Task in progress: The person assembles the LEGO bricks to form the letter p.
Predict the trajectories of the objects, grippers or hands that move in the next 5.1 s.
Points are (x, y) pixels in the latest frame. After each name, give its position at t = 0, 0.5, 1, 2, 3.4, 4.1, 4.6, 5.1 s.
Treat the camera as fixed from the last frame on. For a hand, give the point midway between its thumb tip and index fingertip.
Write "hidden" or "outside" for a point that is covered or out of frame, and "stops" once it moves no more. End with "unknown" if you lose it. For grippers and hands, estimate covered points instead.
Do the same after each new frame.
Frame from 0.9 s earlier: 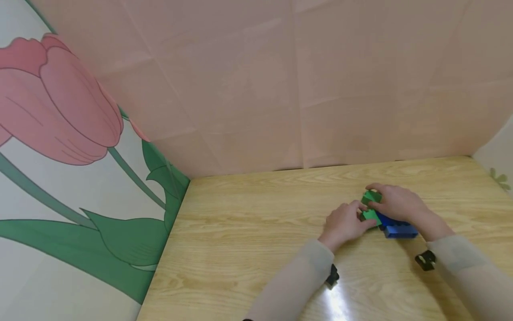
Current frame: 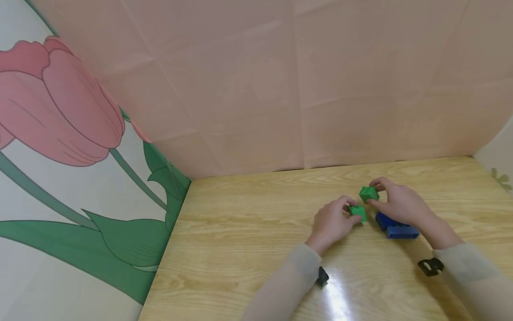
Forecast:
small green square brick: (358, 214) (341, 210) (325, 212) (321, 215) stops
small green square brick: (369, 193) (363, 195) (354, 198) (329, 205) (321, 208) stops
left hand: (370, 210) (353, 208) (337, 211) (332, 216) stops
right hand: (377, 193) (372, 194) (364, 196) (339, 204) (332, 210) (332, 210) (332, 208) (350, 198)

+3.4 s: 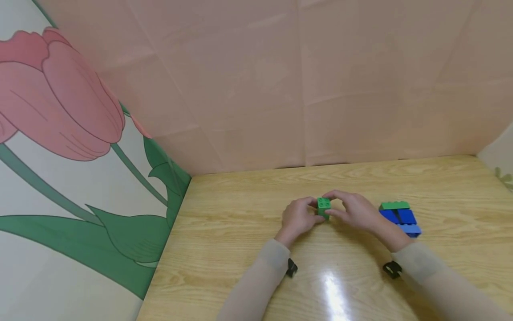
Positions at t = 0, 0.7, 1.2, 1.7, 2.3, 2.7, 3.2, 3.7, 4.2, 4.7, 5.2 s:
long green brick: (395, 205) (395, 205) (395, 205) (395, 205) (395, 205) (395, 205) (393, 202) (393, 203) (394, 200) (394, 194) (390, 194)
right hand: (334, 206) (334, 206) (334, 204) (352, 194) (392, 192) (402, 195) (401, 202) (401, 204) (402, 201) (401, 198) (396, 199)

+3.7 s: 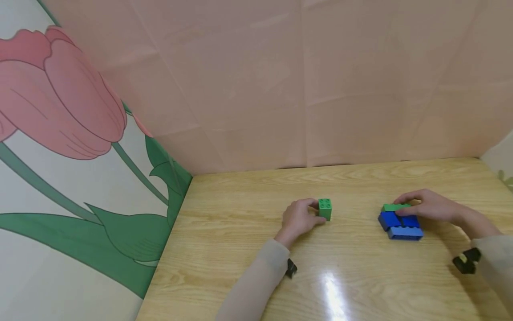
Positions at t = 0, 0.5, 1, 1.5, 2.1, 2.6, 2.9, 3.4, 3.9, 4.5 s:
long green brick: (396, 208) (396, 205) (396, 199) (392, 199) (376, 198) (362, 199) (354, 200) (342, 202) (333, 202) (331, 202)
right hand: (404, 208) (404, 206) (404, 202) (399, 203) (384, 202) (370, 205) (363, 205) (349, 205) (341, 204) (339, 205)

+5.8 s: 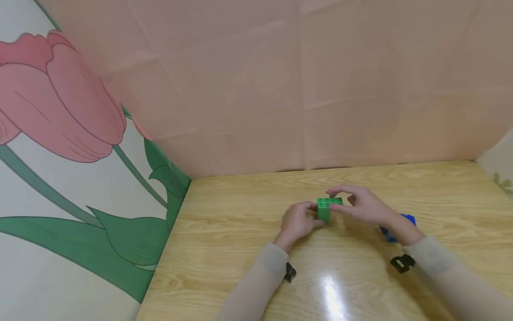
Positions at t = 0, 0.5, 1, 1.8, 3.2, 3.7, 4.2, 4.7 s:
dark blue square brick: (405, 222) (405, 222) (405, 222) (406, 219) (400, 204) (376, 197) (351, 193) (341, 192)
right hand: (339, 201) (365, 195) (391, 200) (415, 217) (411, 201) (388, 196) (362, 192) (352, 192)

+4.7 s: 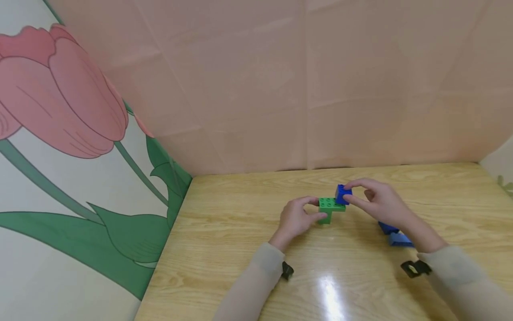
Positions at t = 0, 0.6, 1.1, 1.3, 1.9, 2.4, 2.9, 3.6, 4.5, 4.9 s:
dark blue square brick: (343, 194) (334, 194) (328, 195) (326, 197) stops
right hand: (354, 195) (345, 195) (339, 195) (336, 194) (335, 197) (335, 197) (336, 197) (360, 195) (391, 213) (392, 222)

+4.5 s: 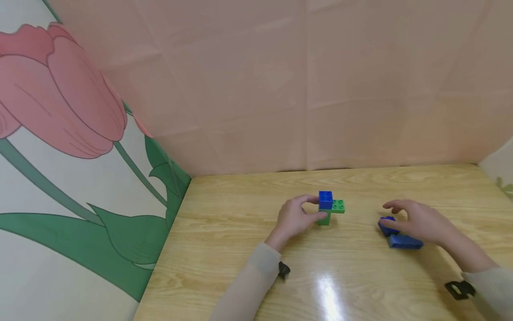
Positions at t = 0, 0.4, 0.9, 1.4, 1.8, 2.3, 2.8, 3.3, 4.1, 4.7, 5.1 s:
dark blue square brick: (388, 226) (388, 224) (389, 224) (376, 209) (364, 199) (355, 198) (349, 200) stops
right hand: (391, 214) (391, 223) (391, 223) (383, 207) (374, 200) (366, 198) (361, 200) (358, 201) (356, 202) (358, 199) (370, 204)

